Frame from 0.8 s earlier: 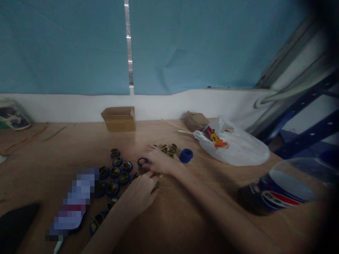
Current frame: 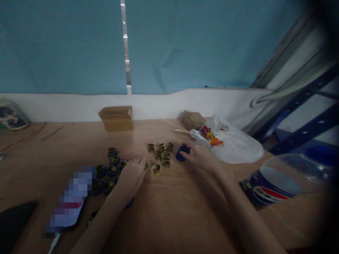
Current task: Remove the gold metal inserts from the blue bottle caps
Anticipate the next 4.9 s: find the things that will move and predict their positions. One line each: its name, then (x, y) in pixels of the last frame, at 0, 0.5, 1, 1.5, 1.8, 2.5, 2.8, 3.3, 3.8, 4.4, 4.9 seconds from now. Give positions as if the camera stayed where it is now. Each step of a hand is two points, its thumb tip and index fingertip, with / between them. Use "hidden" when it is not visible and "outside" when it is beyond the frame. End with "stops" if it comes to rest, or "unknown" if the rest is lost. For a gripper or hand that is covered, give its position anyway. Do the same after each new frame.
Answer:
blue bottle cap ring: (132, 174) (132, 174) (134, 173) (152, 162) (151, 162) (152, 161) (153, 162) (153, 162) (152, 164) (155, 159) (157, 159)
gold metal insert: (132, 173) (132, 173) (134, 171) (152, 165) (151, 167) (153, 164) (154, 167) (153, 166) (153, 170) (155, 164) (156, 163)
left hand: (146, 168)/(148, 163) (132, 162)/(132, 156) (132, 175)/(133, 169) (154, 173)/(149, 160) (156, 174)/(154, 160) (156, 172)/(155, 162) (155, 173)/(155, 164) (154, 173)/(155, 164) (151, 169)/(154, 164) (151, 169)/(155, 159) (150, 172)/(151, 161)
right hand: (182, 151)/(180, 145) (179, 146)/(177, 146) (162, 161)/(160, 164) (152, 171)/(159, 167) (156, 169)/(157, 163) (161, 168)/(159, 161) (162, 169)/(161, 172) (159, 169)/(160, 164) (161, 167)/(159, 168) (161, 167)/(160, 162) (161, 169)/(159, 162)

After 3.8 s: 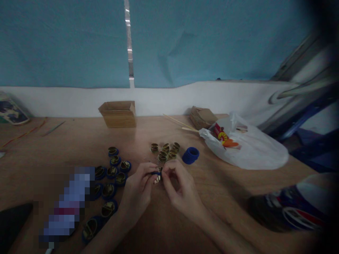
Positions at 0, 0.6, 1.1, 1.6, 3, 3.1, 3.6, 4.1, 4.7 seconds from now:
blue bottle cap ring: (156, 173) (160, 168) (162, 169) (158, 170) hidden hidden (159, 164) stops
gold metal insert: (157, 179) (160, 173) (161, 172) (159, 172) (151, 169) (149, 172) (157, 174) (159, 172) (157, 171)
left hand: (154, 174)/(158, 169) (155, 176)/(160, 166) (154, 179)/(155, 167) (154, 175)/(150, 169) (152, 161)/(162, 172) (154, 163)/(163, 172) (153, 168)/(160, 167) (160, 177)/(161, 168) (159, 176)/(159, 166)
right hand: (166, 174)/(164, 175) (166, 174)/(165, 169) (166, 177)/(164, 170) (164, 175)/(164, 166) (161, 198)/(149, 178) (159, 201)/(144, 191) (163, 174)/(166, 176) (167, 173)/(168, 174) (165, 173)/(164, 177)

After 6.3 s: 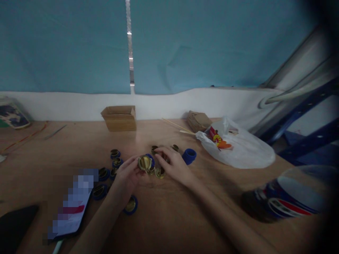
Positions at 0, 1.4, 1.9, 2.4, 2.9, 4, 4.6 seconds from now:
blue bottle cap ring: (150, 161) (189, 152) stops
gold metal insert: (144, 164) (158, 184) (155, 180) stops
blue bottle cap ring: (124, 179) (124, 179) (126, 179) (126, 178) (146, 174) (162, 168) (163, 170)
gold metal insert: (125, 178) (125, 178) (131, 176) (138, 175) (144, 174) (162, 173) (162, 175)
left hand: (141, 158)/(144, 157) (158, 188)/(165, 173) (140, 171)/(138, 165) (123, 180)/(127, 173) (147, 178)/(142, 176) (159, 177)/(163, 168) (168, 188)/(167, 168)
right hand: (157, 155)/(153, 152) (190, 148)/(190, 143) (181, 158)/(180, 160) (160, 179)/(159, 183) (159, 181)/(157, 184) (167, 176)/(166, 167) (169, 176)/(167, 168)

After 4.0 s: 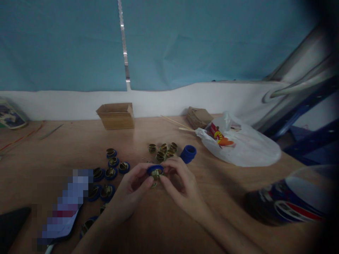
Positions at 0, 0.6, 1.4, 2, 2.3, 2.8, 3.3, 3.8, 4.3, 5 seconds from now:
blue bottle cap ring: (155, 169) (155, 172) (153, 174) (153, 173) (153, 173) (153, 174) (151, 174) (150, 179) (142, 170) (152, 190)
gold metal insert: (156, 174) (156, 177) (155, 180) (154, 180) (153, 179) (153, 180) (154, 171) (157, 177) (164, 166) (154, 179)
left hand: (154, 178)/(158, 169) (163, 190)/(162, 168) (162, 193)/(162, 171) (161, 191)/(162, 171) (161, 191)/(161, 170) (159, 187)/(161, 169) (154, 180)/(158, 166) (151, 174)/(151, 172) (149, 169)/(144, 165) (154, 174)/(159, 176)
right hand: (163, 177)/(162, 167) (165, 177)/(162, 169) (165, 178)/(163, 174) (164, 176)/(163, 174) (164, 176)/(163, 175) (165, 177)/(163, 179) (161, 181)/(160, 180) (158, 176)/(165, 183) (161, 170)/(173, 172) (155, 185)/(156, 192)

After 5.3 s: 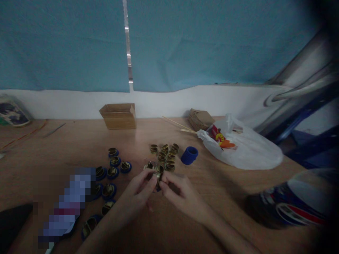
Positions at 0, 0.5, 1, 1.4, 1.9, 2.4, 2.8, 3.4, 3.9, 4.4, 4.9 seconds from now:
blue bottle cap ring: (158, 188) (158, 188) (158, 188) (158, 188) (157, 171) (194, 147) (193, 150) stops
gold metal insert: (158, 174) (159, 176) (140, 159) (141, 162) (146, 167) (156, 175) (170, 199) (159, 184) (160, 183) hidden hidden
blue bottle cap ring: (128, 209) (128, 209) (128, 209) (128, 209) (128, 209) (128, 209) (128, 209) (129, 211) (142, 195) (155, 177) (156, 179)
gold metal insert: (127, 208) (127, 208) (127, 208) (127, 208) (127, 208) (127, 208) (127, 208) (128, 210) (141, 196) (156, 181) (158, 183)
left hand: (159, 176)/(163, 175) (161, 175)/(164, 179) (139, 155)/(139, 158) (140, 156)/(143, 161) (141, 157)/(149, 162) (161, 180)/(159, 174) (171, 205)/(172, 194) (135, 183)/(135, 175) (137, 198)/(142, 188) (158, 191)/(156, 175) (153, 189)/(152, 181)
right hand: (160, 183)/(163, 193) (160, 178)/(167, 194) (163, 155)/(162, 163) (153, 153)/(153, 158) (155, 180)/(154, 164) (192, 148)/(194, 143) (190, 148)/(193, 141) (162, 182)/(161, 185) (159, 185)/(158, 191) (158, 184)/(160, 178) (162, 188)/(161, 176)

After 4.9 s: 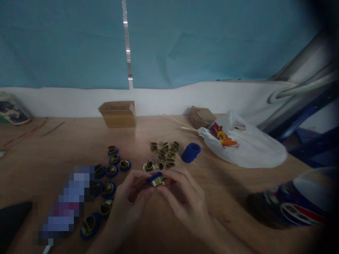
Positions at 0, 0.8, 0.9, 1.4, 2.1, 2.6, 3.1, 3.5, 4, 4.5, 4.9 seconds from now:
blue bottle cap ring: (155, 178) (152, 181) (153, 182) (157, 185) (156, 181) (156, 182) (156, 182) (151, 178) (151, 179) (151, 181) (150, 183)
gold metal insert: (157, 181) (154, 186) (155, 186) (158, 190) (156, 186) (156, 187) (155, 187) (152, 187) stops
left hand: (153, 188)/(151, 179) (149, 192)/(150, 186) (150, 193)/(150, 186) (152, 195)/(154, 184) (155, 195)/(155, 175) (158, 200)/(155, 178) (158, 201)/(156, 178) (156, 197)/(149, 177) (155, 195)/(151, 177) (153, 195)/(151, 179) (152, 194)/(152, 179)
right hand: (161, 186)/(161, 175) (160, 189)/(157, 178) (161, 190)/(157, 180) (165, 192)/(161, 184) (161, 188)/(161, 181) (156, 188)/(162, 181) (158, 190)/(162, 182) (160, 189)/(159, 178) (159, 182)/(160, 180) (158, 185)/(159, 184) (160, 186)/(160, 190)

